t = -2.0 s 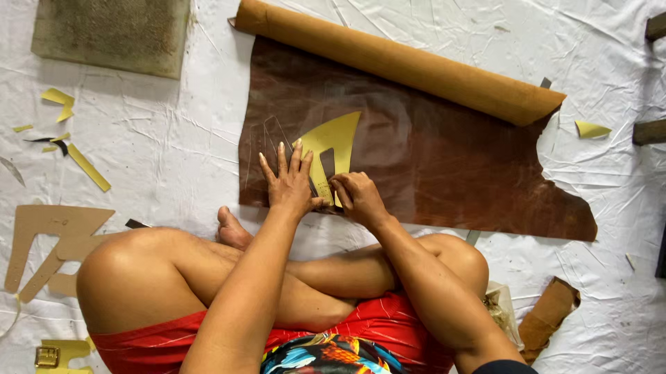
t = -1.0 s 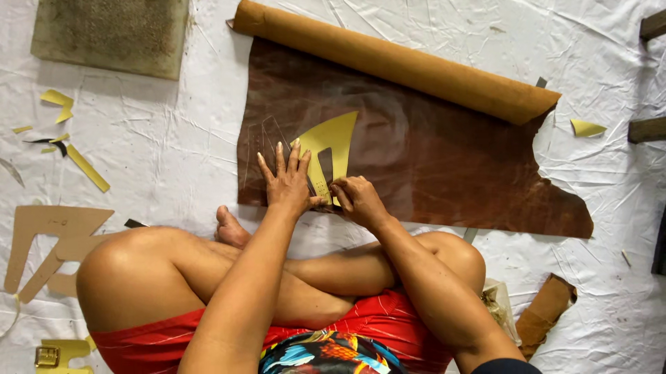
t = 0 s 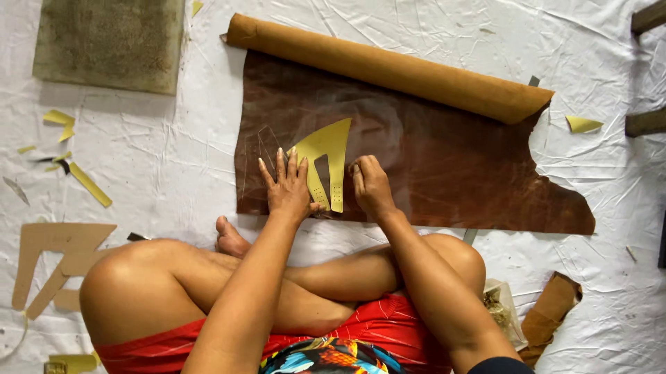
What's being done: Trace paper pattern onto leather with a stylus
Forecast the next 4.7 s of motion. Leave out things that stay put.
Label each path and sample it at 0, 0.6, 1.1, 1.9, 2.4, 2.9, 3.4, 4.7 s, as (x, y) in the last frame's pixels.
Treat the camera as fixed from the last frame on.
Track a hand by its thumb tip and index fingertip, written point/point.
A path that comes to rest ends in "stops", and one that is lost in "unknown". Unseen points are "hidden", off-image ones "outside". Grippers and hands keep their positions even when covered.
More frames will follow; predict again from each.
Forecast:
thin metal stylus: (350, 169) hidden hidden hidden hidden hidden hidden (327, 153)
left hand: (323, 208)/(304, 160) (319, 210)/(309, 155) (322, 210)/(309, 155) (323, 208)/(308, 156) (330, 204)/(310, 153) stops
right hand: (355, 166)/(350, 171) (334, 195)/(338, 139) (335, 199)/(338, 135) (335, 199)/(338, 135) (335, 199)/(339, 134) (332, 184)/(338, 133) (333, 186)/(339, 133) (329, 148)/(329, 151)

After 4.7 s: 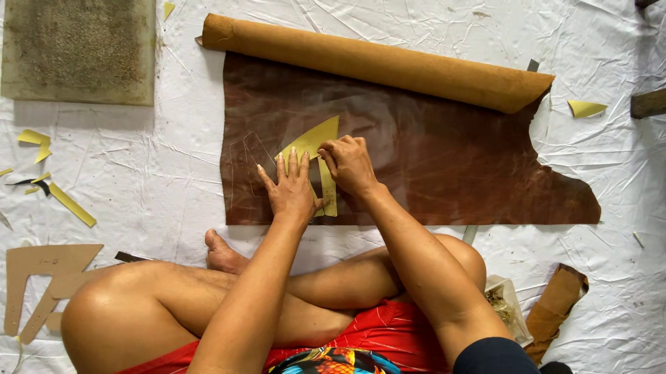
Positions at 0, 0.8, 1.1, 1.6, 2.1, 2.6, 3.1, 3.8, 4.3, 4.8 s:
thin metal stylus: (318, 156) (324, 189) (329, 188) (333, 190) (336, 191) (339, 192) (340, 182) (329, 195) (336, 203) (336, 205)
left hand: (322, 203)/(305, 154) (324, 202)/(305, 154) (326, 203)/(305, 154) (326, 204)/(306, 154) (323, 199)/(321, 162) (311, 186)/(322, 169) (327, 204)/(323, 169) (331, 209)/(323, 169) (329, 210)/(324, 168) (326, 196)/(325, 168)
right hand: (319, 151)/(321, 154) (326, 188)/(329, 189) (332, 186)/(330, 186) (336, 210)/(332, 174) (334, 210)/(329, 171) (336, 210)/(341, 170) (338, 192)/(345, 178) (333, 198)/(331, 194) (339, 204)/(336, 204) (340, 207)/(336, 205)

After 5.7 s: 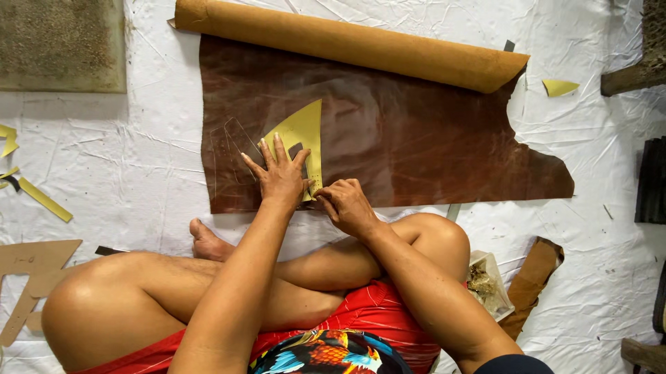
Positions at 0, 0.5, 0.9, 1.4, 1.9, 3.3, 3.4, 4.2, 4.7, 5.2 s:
thin metal stylus: (314, 195) (314, 196) (319, 196) (322, 191) (326, 188) (322, 195) (319, 196) (318, 175) (315, 164) (313, 128)
left hand: (311, 182)/(307, 153) (312, 184)/(306, 153) (312, 190)/(306, 152) (312, 192)/(307, 154) (314, 192)/(308, 155) (311, 191)/(305, 162) (312, 195)/(305, 162) (309, 191)/(306, 153) (299, 179)/(306, 144) (298, 170)/(308, 137)
right hand: (318, 199)/(316, 196) (319, 201)/(317, 199) (322, 198)/(321, 198) (325, 192)/(325, 194) (331, 185)/(329, 186) (324, 199)/(325, 197) (321, 199)/(323, 198) (321, 180)/(324, 179) (319, 168)/(323, 168) (314, 130)/(317, 132)

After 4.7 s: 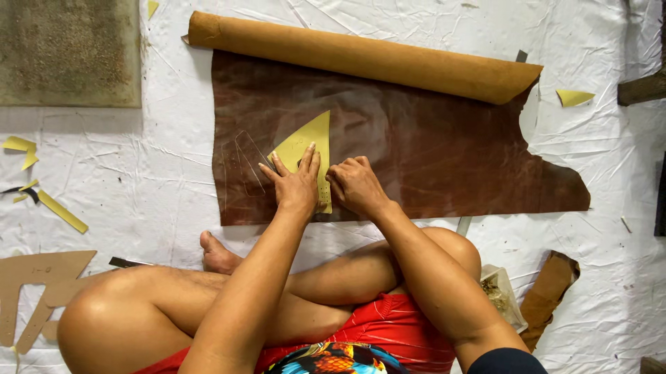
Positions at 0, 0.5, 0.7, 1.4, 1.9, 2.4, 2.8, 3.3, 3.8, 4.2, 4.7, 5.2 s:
thin metal stylus: (326, 176) (323, 140) (322, 134) (331, 181) (330, 185) (331, 188) (330, 194) (327, 184) (327, 187) (326, 187) (325, 193) (325, 195)
left hand: (309, 191)/(316, 155) (308, 181)/(318, 149) (315, 197)/(316, 149) (317, 206)/(316, 147) (317, 206)/(316, 148) (313, 195)/(318, 147) (313, 196)/(317, 148) (315, 198)/(316, 148) (311, 189)/(315, 149) (314, 195)/(316, 147) (310, 190)/(317, 148) (314, 200)/(315, 147)
right hand: (330, 180)/(333, 180) (325, 142)/(328, 144) (323, 136)/(327, 140) (333, 179)/(333, 182) (332, 185)/(332, 186) (334, 188)/(335, 191) (332, 195)/(335, 198) (331, 184)/(329, 183) (331, 187)/(329, 187) (331, 188)/(329, 189) (328, 194)/(329, 195) (329, 195)/(329, 198)

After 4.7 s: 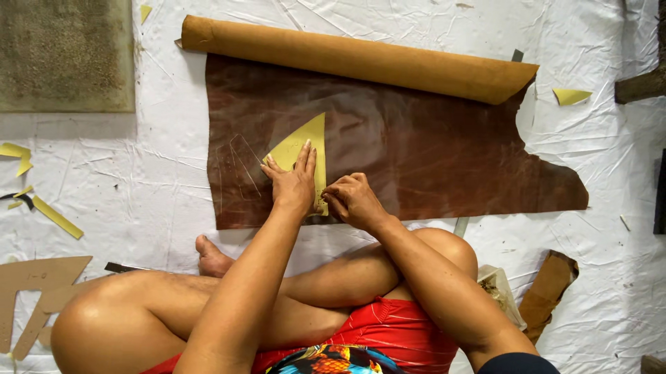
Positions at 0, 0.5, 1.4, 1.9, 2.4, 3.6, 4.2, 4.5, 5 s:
thin metal stylus: (322, 195) (322, 197) (326, 202) (328, 201) (344, 143) (317, 101) (320, 103) (320, 102) (314, 111)
left hand: (307, 193)/(313, 151) (312, 203)/(312, 150) (313, 195)/(312, 150) (313, 157)/(315, 148) (315, 176)/(318, 135) (309, 160)/(318, 138) (310, 160)/(317, 138) (312, 160)/(317, 138) (315, 158)/(320, 141)
right hand: (325, 196)/(326, 198) (326, 198)/(326, 200) (333, 208)/(320, 184) (337, 207)/(321, 185) (349, 139)/(346, 147) (318, 99)/(322, 102) (322, 99)/(324, 102) (325, 101)/(322, 102) (317, 110)/(314, 109)

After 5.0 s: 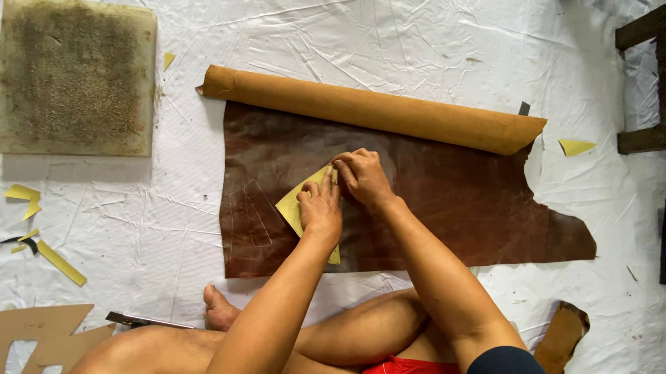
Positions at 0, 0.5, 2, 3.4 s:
yellow paper pattern: (314, 194) (314, 194) (314, 194) (313, 210)
thin metal stylus: (332, 163) (340, 157) (278, 197) hidden
left hand: (329, 204)/(333, 186) (328, 205)/(332, 185) (331, 212)/(324, 198) (304, 242)/(272, 230)
right hand: (336, 162)/(333, 161) (346, 157)/(343, 156) (286, 201)/(281, 198) (458, 300)/(464, 295)

